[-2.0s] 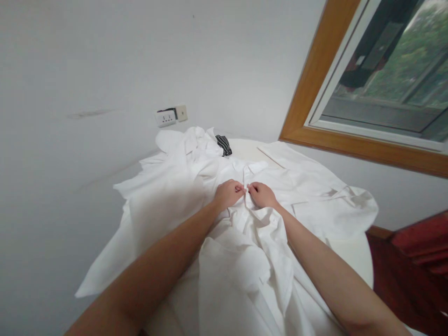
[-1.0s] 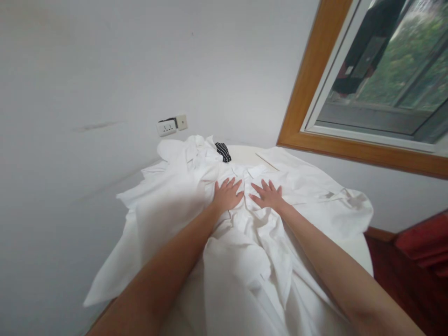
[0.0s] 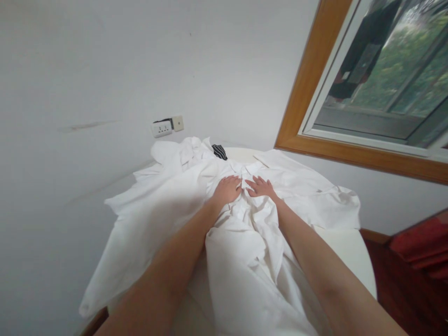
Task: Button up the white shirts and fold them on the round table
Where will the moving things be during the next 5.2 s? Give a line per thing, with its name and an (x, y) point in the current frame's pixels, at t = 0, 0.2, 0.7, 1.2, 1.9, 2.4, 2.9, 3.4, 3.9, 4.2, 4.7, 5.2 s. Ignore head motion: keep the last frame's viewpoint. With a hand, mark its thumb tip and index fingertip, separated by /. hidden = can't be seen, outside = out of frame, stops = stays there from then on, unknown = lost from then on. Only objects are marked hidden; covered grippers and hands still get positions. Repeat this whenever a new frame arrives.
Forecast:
white button-up shirt: (253, 217) (253, 216) (253, 217) (254, 223) (254, 227) (255, 229) (255, 229) (254, 230) stops
left hand: (239, 187)/(242, 179) (239, 187)/(245, 177) (239, 186)/(243, 180) (238, 205)/(240, 196) (241, 207)/(241, 209) (240, 213)/(243, 211) (244, 213)/(243, 211) (243, 212)/(241, 210) (246, 208)/(245, 211) (246, 208)/(244, 212) stops
right hand: (247, 190)/(246, 180) (247, 190)/(246, 180) (256, 218)/(249, 202) (256, 226)/(247, 207) (248, 210)/(249, 215) (247, 216)/(251, 214) (253, 208)/(251, 210) (251, 210)/(249, 209) (250, 209)/(248, 208) (250, 209)/(247, 208) (250, 210)/(245, 210) (246, 210)/(245, 210)

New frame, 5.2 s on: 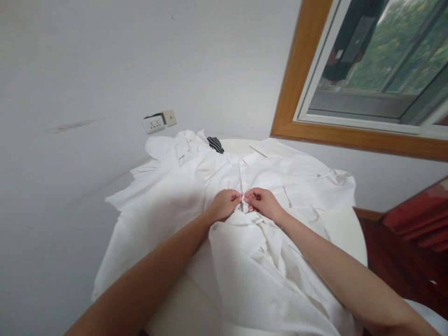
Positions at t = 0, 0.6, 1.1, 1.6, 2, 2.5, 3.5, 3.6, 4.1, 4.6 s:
white button-up shirt: (252, 218) (251, 219) (251, 219) (252, 222) (253, 220) (253, 220) (255, 217) (256, 216) (255, 210) (254, 209)
left hand: (241, 199)/(242, 202) (243, 191)/(240, 202) (238, 193)/(240, 199) (239, 194)/(242, 201) (242, 193)/(241, 202) (242, 196)/(241, 198) (237, 200)/(238, 188) stops
right hand: (245, 199)/(244, 199) (248, 199)/(244, 200) (245, 198)/(242, 197) (243, 195)/(243, 198) (246, 191)/(247, 201) (245, 191)/(246, 203) (257, 196)/(257, 183) (257, 194)/(257, 182) (253, 188)/(255, 177) (252, 187)/(254, 177)

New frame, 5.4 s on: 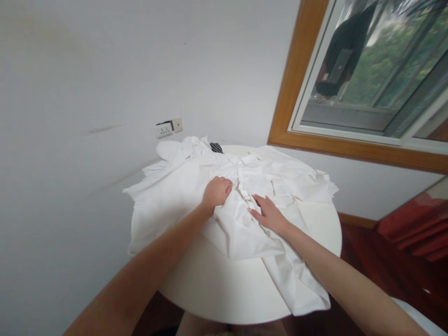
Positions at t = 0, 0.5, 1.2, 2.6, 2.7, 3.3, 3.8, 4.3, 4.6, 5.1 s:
white button-up shirt: (246, 203) (250, 210) (250, 212) (244, 222) (243, 221) (247, 219) (246, 226) (248, 223) stops
left hand: (233, 185)/(232, 186) (226, 213)/(232, 202) (218, 207)/(226, 200) (213, 314)/(217, 300) (220, 299)/(216, 292) (241, 239)/(235, 235) (235, 216)/(229, 218) (241, 212)/(236, 209) stops
right hand: (251, 208)/(250, 198) (268, 199)/(263, 199) (261, 202)/(257, 208) (240, 203)/(247, 210) (238, 204)/(245, 209) (247, 202)/(249, 208) (244, 214)/(248, 214) (245, 212)/(249, 212) (243, 210)/(245, 212) (243, 212)/(242, 213)

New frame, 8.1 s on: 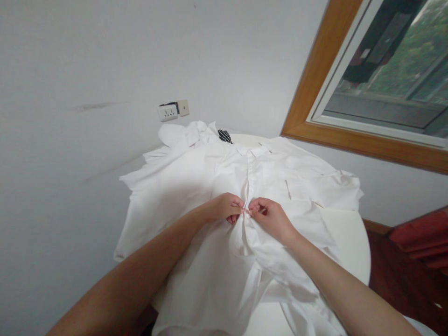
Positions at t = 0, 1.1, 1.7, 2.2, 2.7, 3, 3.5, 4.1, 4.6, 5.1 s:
right hand: (250, 211)/(249, 211) (249, 214)/(247, 213) (250, 214)/(248, 213) (250, 215)/(248, 211) (250, 212)/(249, 211) (250, 210)/(253, 215) stops

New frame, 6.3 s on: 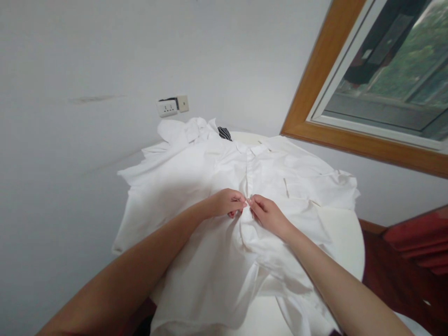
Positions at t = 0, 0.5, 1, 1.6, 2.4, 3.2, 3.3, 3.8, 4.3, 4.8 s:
white button-up shirt: (252, 228) (251, 228) (251, 225) (253, 219) stops
left hand: (249, 207)/(243, 211) (250, 203)/(244, 201) (247, 190)/(244, 193) (249, 207)/(238, 207) (243, 195)/(240, 195) (238, 209)/(234, 203) stops
right hand: (249, 202)/(253, 213) (250, 200)/(252, 211) (254, 202)/(255, 205) (269, 193)/(266, 194) (265, 196)/(256, 193) (270, 189)/(270, 184) (269, 189)/(266, 187) (258, 199)/(255, 201) stops

